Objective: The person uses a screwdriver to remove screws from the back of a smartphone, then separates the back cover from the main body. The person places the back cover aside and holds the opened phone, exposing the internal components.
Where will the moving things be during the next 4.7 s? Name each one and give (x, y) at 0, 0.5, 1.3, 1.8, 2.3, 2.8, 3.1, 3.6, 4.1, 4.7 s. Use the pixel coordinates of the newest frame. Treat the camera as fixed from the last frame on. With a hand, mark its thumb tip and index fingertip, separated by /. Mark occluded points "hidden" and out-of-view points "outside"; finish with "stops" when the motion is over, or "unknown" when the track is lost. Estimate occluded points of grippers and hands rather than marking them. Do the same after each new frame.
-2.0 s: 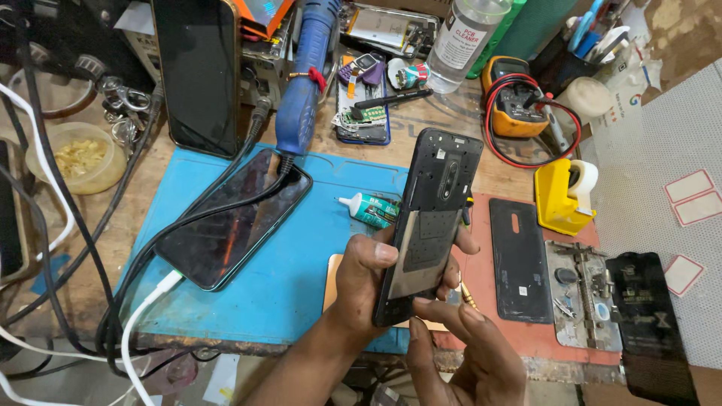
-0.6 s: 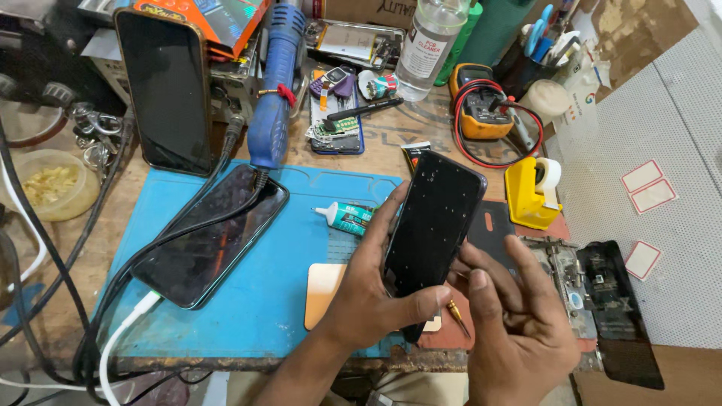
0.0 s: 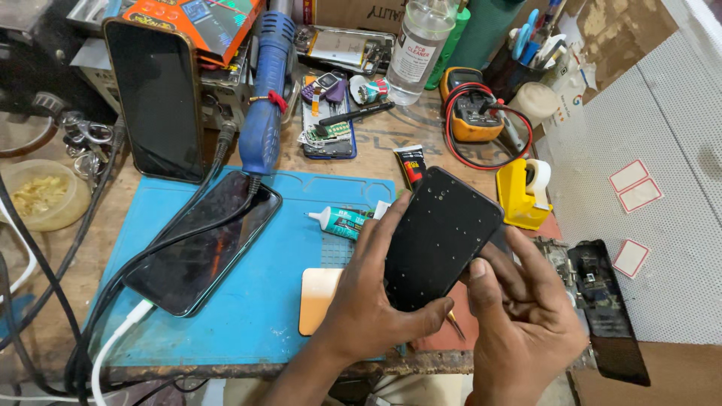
smartphone main body: (437, 245) (452, 266) (417, 322) (348, 308) (347, 303) (355, 309) (373, 321) (380, 327) (371, 331) (382, 316)
black rear phone housing: hidden hidden hidden (348, 308) (347, 303) (355, 309) (373, 321) (380, 327) (373, 331) (384, 317)
gold precision screwdriver: (453, 323) (453, 323) (453, 323) (453, 323) (407, 269) (500, 305) (472, 330) (463, 333) (471, 321) (479, 302)
left hand: (449, 306)/(402, 194) (444, 324)/(426, 209) (387, 383)/(428, 269) (298, 322)/(399, 298) (298, 319)/(398, 280) (301, 328)/(401, 294) (321, 351)/(405, 293) (349, 359)/(404, 304) (362, 351)/(390, 283) (370, 347)/(399, 279)
right hand: (481, 263)/(514, 230) (526, 264)/(531, 235) (502, 340)/(493, 300) (462, 301)/(474, 285) (445, 294)/(448, 276) (505, 300)/(549, 271) (486, 317)/(507, 308) (469, 328)/(495, 320) (461, 346)/(463, 332) (471, 322)/(491, 306)

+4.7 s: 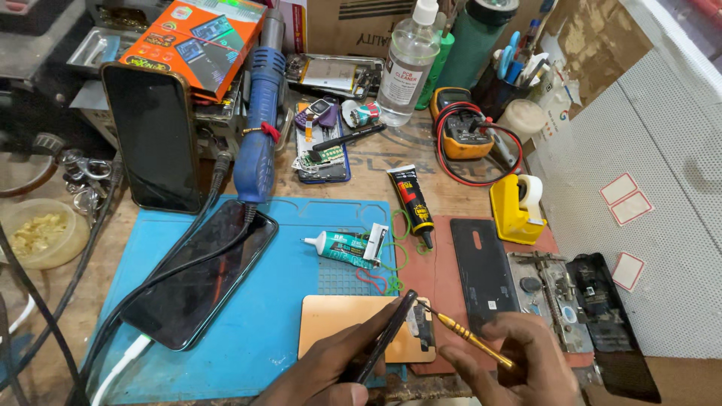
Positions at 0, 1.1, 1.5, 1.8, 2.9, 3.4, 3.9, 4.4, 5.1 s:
smartphone main body: (381, 342) (468, 296) (471, 302) (479, 300) (385, 366) (376, 360) (388, 365) (401, 360) (474, 299)
black rear phone housing: (384, 342) hidden hidden hidden (385, 366) (376, 360) (390, 365) (404, 360) hidden
gold precision screwdriver: (468, 336) (554, 317) (671, 370) outside (505, 374) (498, 386) (500, 379) (514, 371) (570, 371)
left hand: (369, 375)/(398, 301) (459, 326)/(478, 277) (453, 350)/(482, 286) (458, 353)/(488, 282) (341, 368)/(415, 324) (332, 360)/(414, 324) (354, 397)/(407, 327) (366, 401)/(416, 328) (450, 318)/(487, 278)
right hand: (473, 343)/(492, 325) (536, 329)/(531, 325) (582, 351)/(602, 337) (628, 370)/(646, 339) (492, 368)/(496, 352) (485, 367)/(491, 351) (473, 378)/(482, 354) (493, 361)/(500, 341) (531, 335)/(548, 326)

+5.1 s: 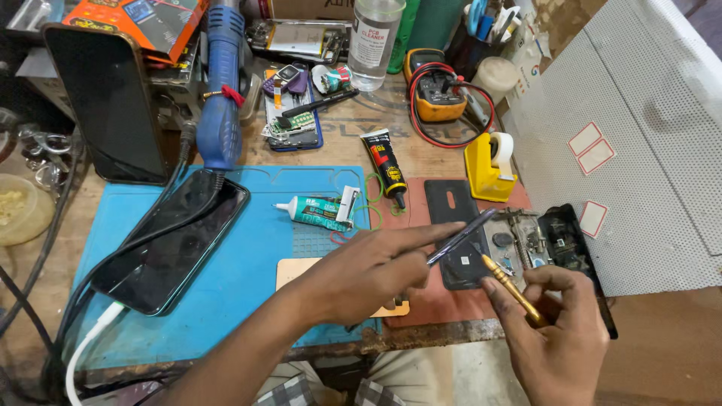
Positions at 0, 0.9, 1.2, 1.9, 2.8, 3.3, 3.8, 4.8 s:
smartphone main body: (442, 248) (468, 235) (476, 234) (456, 240) (381, 255) (359, 280) (358, 285) (378, 274)
black rear phone housing: hidden hidden hidden hidden (381, 255) (359, 280) (358, 285) hidden
gold precision screwdriver: (509, 286) (500, 259) (512, 277) (556, 268) (525, 312) (503, 306) (494, 306) (439, 259)
left hand: (417, 267)/(455, 229) (461, 242)/(485, 224) (462, 253)/(477, 228) (437, 286)/(453, 189) (325, 257)/(419, 226) (314, 286)/(386, 244) (312, 296)/(386, 248) (379, 314)/(343, 225)
right hand: (501, 283)/(518, 274) (508, 269)/(514, 267) (505, 275)/(514, 263) (564, 287)/(567, 275) (534, 321)/(528, 319) (511, 296)/(485, 316) (506, 310)/(496, 314) (448, 285)/(458, 262)

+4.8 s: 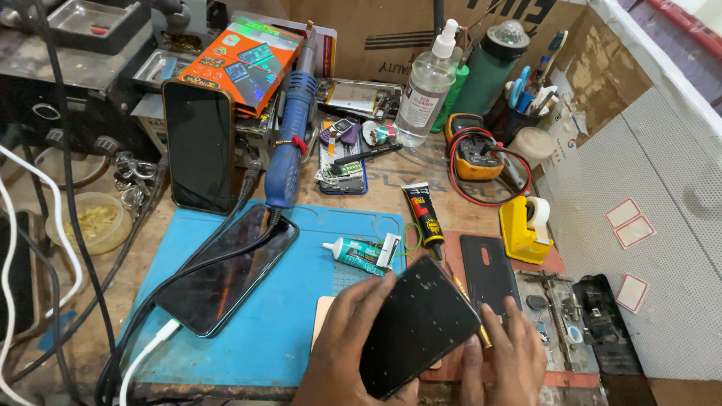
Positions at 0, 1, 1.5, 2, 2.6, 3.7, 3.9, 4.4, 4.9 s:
smartphone main body: (417, 327) (405, 335) (407, 347) (389, 354) (367, 290) (392, 320) (396, 316) (369, 290) (349, 290)
black rear phone housing: hidden hidden hidden hidden hidden hidden hidden (390, 301) (371, 287)
gold precision screwdriver: (474, 318) (443, 290) stops
left hand: (415, 369)/(387, 274) (432, 390)/(378, 277) (389, 369)/(378, 291) (366, 395)/(403, 299) (391, 285)/(319, 252) (413, 326)/(381, 241) (424, 344)/(387, 237) (399, 282)/(355, 218) (349, 266)/(336, 223)
right hand: (479, 345)/(490, 322) (459, 344)/(457, 330) (472, 356)/(469, 323) (448, 358)/(440, 305) (414, 370)/(443, 333) (449, 288)/(465, 249) (460, 279)/(450, 261) (435, 310)/(429, 278) (398, 357)/(398, 309)

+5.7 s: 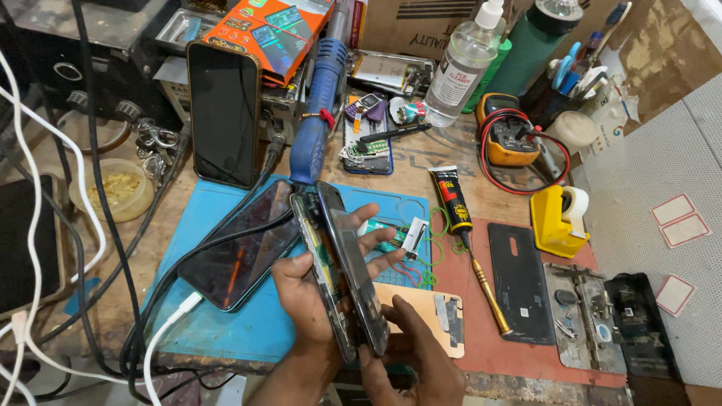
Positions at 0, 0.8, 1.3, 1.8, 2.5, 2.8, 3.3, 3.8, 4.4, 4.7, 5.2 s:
smartphone main body: (323, 274) (349, 273) (359, 279) (361, 283) (391, 311) (397, 317) (393, 313) (393, 318) (445, 387) outside (412, 379)
black rear phone housing: (352, 268) (387, 270) (439, 270) (533, 275) (508, 274) stops
small black speaker module: hidden (338, 213) (353, 217) (356, 219) (419, 258) (425, 262) (466, 289) (523, 290) stops
copper-backed display panel: (415, 316) (415, 316) (415, 316) (415, 316) (415, 316) (415, 316) (415, 316) (415, 316) (415, 316) (402, 314) (387, 263)
left hand: (305, 251)/(357, 212) (315, 258)/(370, 204) (314, 255)/(377, 208) (317, 254)/(377, 203) (364, 272)/(415, 274) (374, 276)/(439, 294) (371, 268)/(445, 286) (372, 268)/(440, 295) (430, 359)/(449, 374) (387, 358)/(393, 276) (384, 303)/(377, 239)
right hand: (367, 352)/(400, 297) (406, 338)/(432, 286) (482, 320)/(450, 283) (551, 307)/(567, 290) (426, 279)/(434, 267) (445, 282)/(457, 264) (479, 304)/(492, 289) (527, 311)/(545, 292) outside/(485, 402) (535, 402)/(517, 383) (471, 393)/(468, 339)

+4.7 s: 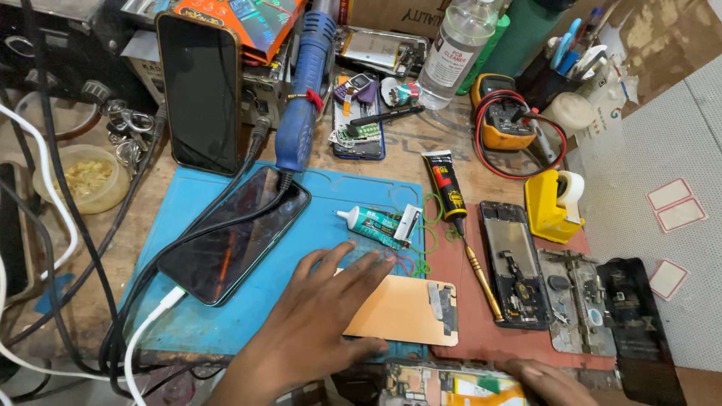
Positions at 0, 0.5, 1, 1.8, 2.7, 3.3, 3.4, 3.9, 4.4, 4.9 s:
smartphone main body: (451, 388) (405, 366) (383, 344) (306, 290) (365, 321) (361, 317) (361, 316) (365, 318) (367, 310) (371, 311)
copper-backed display panel: (397, 309) (382, 253) (381, 246) (425, 352) (522, 266) (527, 274) stops
left hand: (380, 347)/(386, 264) (376, 292)/(369, 227) (368, 283)/(367, 207) (404, 386)/(434, 298) (356, 358)/(335, 272) (354, 355)/(338, 275) (354, 355)/(340, 277) (354, 349)/(345, 277) (347, 338)/(338, 278) (347, 338)/(338, 281)
right hand: (523, 382)/(506, 363) (463, 377)/(460, 324) (403, 383)/(426, 302) (463, 365)/(455, 340) (506, 297)/(545, 279) (381, 374)/(419, 293) (381, 373)/(420, 294) (442, 330)/(441, 301) (469, 336)/(441, 320) (516, 361)/(515, 320)

